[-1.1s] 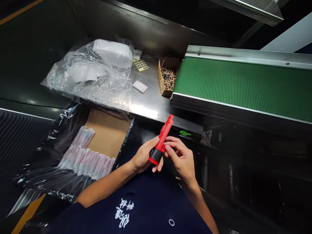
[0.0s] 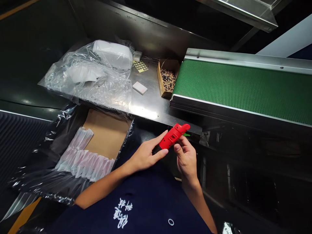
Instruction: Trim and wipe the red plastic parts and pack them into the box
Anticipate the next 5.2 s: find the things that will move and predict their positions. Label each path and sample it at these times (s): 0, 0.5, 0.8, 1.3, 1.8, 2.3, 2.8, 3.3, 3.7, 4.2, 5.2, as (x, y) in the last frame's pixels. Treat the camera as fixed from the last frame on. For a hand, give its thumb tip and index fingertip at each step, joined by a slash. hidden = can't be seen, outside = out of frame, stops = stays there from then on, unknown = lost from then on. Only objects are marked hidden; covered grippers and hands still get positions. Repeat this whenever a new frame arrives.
red and black plastic housing: (170, 138) (163, 138) (150, 146) (156, 159) (154, 158) (147, 156) (138, 149) (135, 147) (137, 140) (143, 147) (149, 149)
left hand: (168, 150)/(169, 133) (154, 132)/(152, 121) (156, 134)/(161, 131) (168, 164)/(175, 149) (167, 162)/(171, 151) (160, 158)/(162, 145) (151, 147)/(152, 131) (146, 144)/(147, 130) (148, 136)/(148, 120) (154, 150)/(157, 132) (158, 155)/(162, 139)
right hand: (174, 143)/(170, 136) (169, 153)/(167, 139) (174, 153)/(169, 140) (168, 162)/(166, 158) (166, 156)/(164, 157) (159, 152)/(156, 151) (149, 139)/(153, 138) (162, 99)/(163, 99) (157, 123)/(157, 116) (155, 146)/(154, 140) (161, 147)/(162, 149)

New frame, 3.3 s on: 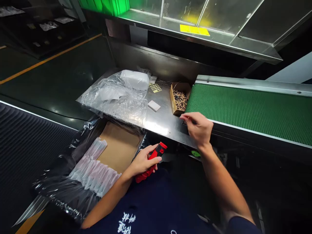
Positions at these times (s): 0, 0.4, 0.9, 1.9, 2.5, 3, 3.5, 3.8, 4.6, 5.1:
red and black plastic housing: (152, 161) (155, 153) (161, 161) (166, 164) (159, 163) (131, 168) (118, 164) (140, 139) (164, 146) (167, 150)
white sponge block: (154, 105) (154, 105) (154, 105) (154, 105) (154, 105) (154, 105) (158, 121) (166, 158) (186, 156) (179, 158)
left hand: (163, 158)/(162, 144) (166, 151)/(165, 136) (172, 165)/(173, 148) (175, 171)/(178, 155) (173, 162)/(171, 146) (136, 153)/(133, 148) (116, 159)/(104, 153) (136, 141)/(131, 138) (166, 162)/(164, 144) (169, 169)/(169, 148)
right hand: (179, 118)/(179, 117) (175, 139)/(175, 133) (174, 161)/(172, 155) (178, 163)/(178, 165) (181, 147)/(181, 146) (154, 113)/(159, 105) (153, 126)/(155, 123) (165, 165)/(156, 150) (182, 164)/(193, 148) (177, 168)/(173, 158)

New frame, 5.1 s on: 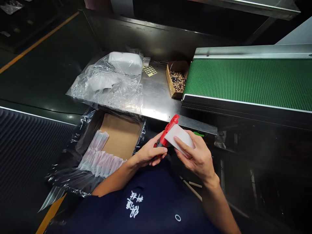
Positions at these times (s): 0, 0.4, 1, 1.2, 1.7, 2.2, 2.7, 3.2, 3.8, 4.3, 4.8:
red and black plastic housing: (166, 133) (167, 132) (168, 138) (168, 139) (168, 140) (169, 136) (168, 140) (170, 136) (168, 132) (171, 139) (172, 135)
white sponge block: (179, 139) (178, 137) (190, 131) (191, 130) (187, 136) (210, 133) (182, 142) (220, 130) (212, 136) (196, 131) (200, 128)
left hand: (169, 151)/(169, 131) (170, 151)/(169, 130) (168, 157)/(169, 135) (167, 157)/(167, 135) (167, 159)/(169, 136) (166, 158)/(173, 140) (167, 158)/(173, 140) (167, 151)/(173, 141) (165, 143)/(165, 136) stops
right hand: (177, 149)/(172, 140) (178, 145)/(172, 136) (187, 140)/(183, 130) (188, 139)/(184, 129) (188, 143)/(182, 133) (202, 137)/(206, 124) (181, 154)/(174, 142) (213, 131)/(216, 123) (202, 142)/(207, 131) (192, 137)/(190, 130) (192, 135)/(191, 128)

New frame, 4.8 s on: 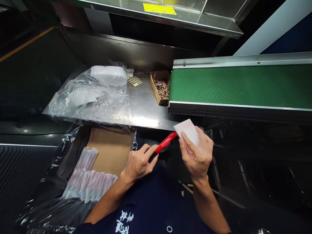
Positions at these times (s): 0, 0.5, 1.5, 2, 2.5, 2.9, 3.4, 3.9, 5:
red and black plastic housing: (162, 145) (153, 142) (134, 141) (162, 154) (162, 159) (161, 160) (153, 158) (154, 154) (166, 153)
white sponge block: (187, 134) (174, 131) (139, 95) stops
green air blow gun: (187, 139) (187, 139) hidden hidden (196, 166) (195, 158) (195, 164) (191, 163) (195, 139)
left hand: (156, 153)/(158, 147) (147, 151)/(149, 144) (134, 143)/(137, 143) (161, 153)/(164, 156) (165, 158)/(165, 161) (164, 161)/(160, 159) (153, 152)/(154, 153) (153, 150)/(154, 150) (174, 156)/(167, 150)
right hand: (180, 142)/(178, 136) (172, 134)/(174, 126) unknown

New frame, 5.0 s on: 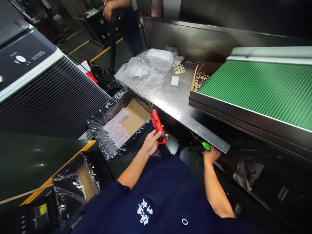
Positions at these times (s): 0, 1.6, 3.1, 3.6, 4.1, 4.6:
red and black plastic housing: (158, 127) (163, 120) (188, 133) (205, 157) (195, 142) (167, 122)
green air blow gun: (207, 146) (202, 142) stops
white foam sleeve: hidden hidden (182, 128) (186, 144) (178, 114) (158, 123)
left hand: (162, 132)/(163, 127) (136, 72)/(137, 74) (186, 126)/(187, 125) (187, 130)/(181, 132) (166, 109)/(164, 112) (161, 114)/(158, 118)
right hand: (207, 150)/(207, 145) (161, 114)/(163, 118) (183, 122)/(184, 127) (198, 149)/(197, 149) (184, 133)/(186, 137) (158, 119)/(161, 124)

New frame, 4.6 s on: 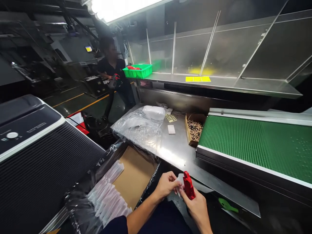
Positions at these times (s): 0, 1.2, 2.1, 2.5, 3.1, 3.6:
red and black plastic housing: (189, 188) (192, 195) (191, 212) (191, 221) (200, 208) (202, 213)
white foam sleeve: (179, 192) (185, 179) (190, 189) (190, 199) (197, 210) (199, 212)
left hand: (183, 181)/(176, 182) (180, 169)/(184, 166) (186, 200)/(186, 202) (185, 218)/(182, 219) (193, 208)/(192, 202) (192, 214)/(188, 212)
right hand: (179, 187)/(181, 190) (189, 194)/(183, 179) (191, 201)/(184, 200) (196, 219)/(196, 233) (202, 218)/(199, 233) (202, 220)/outside

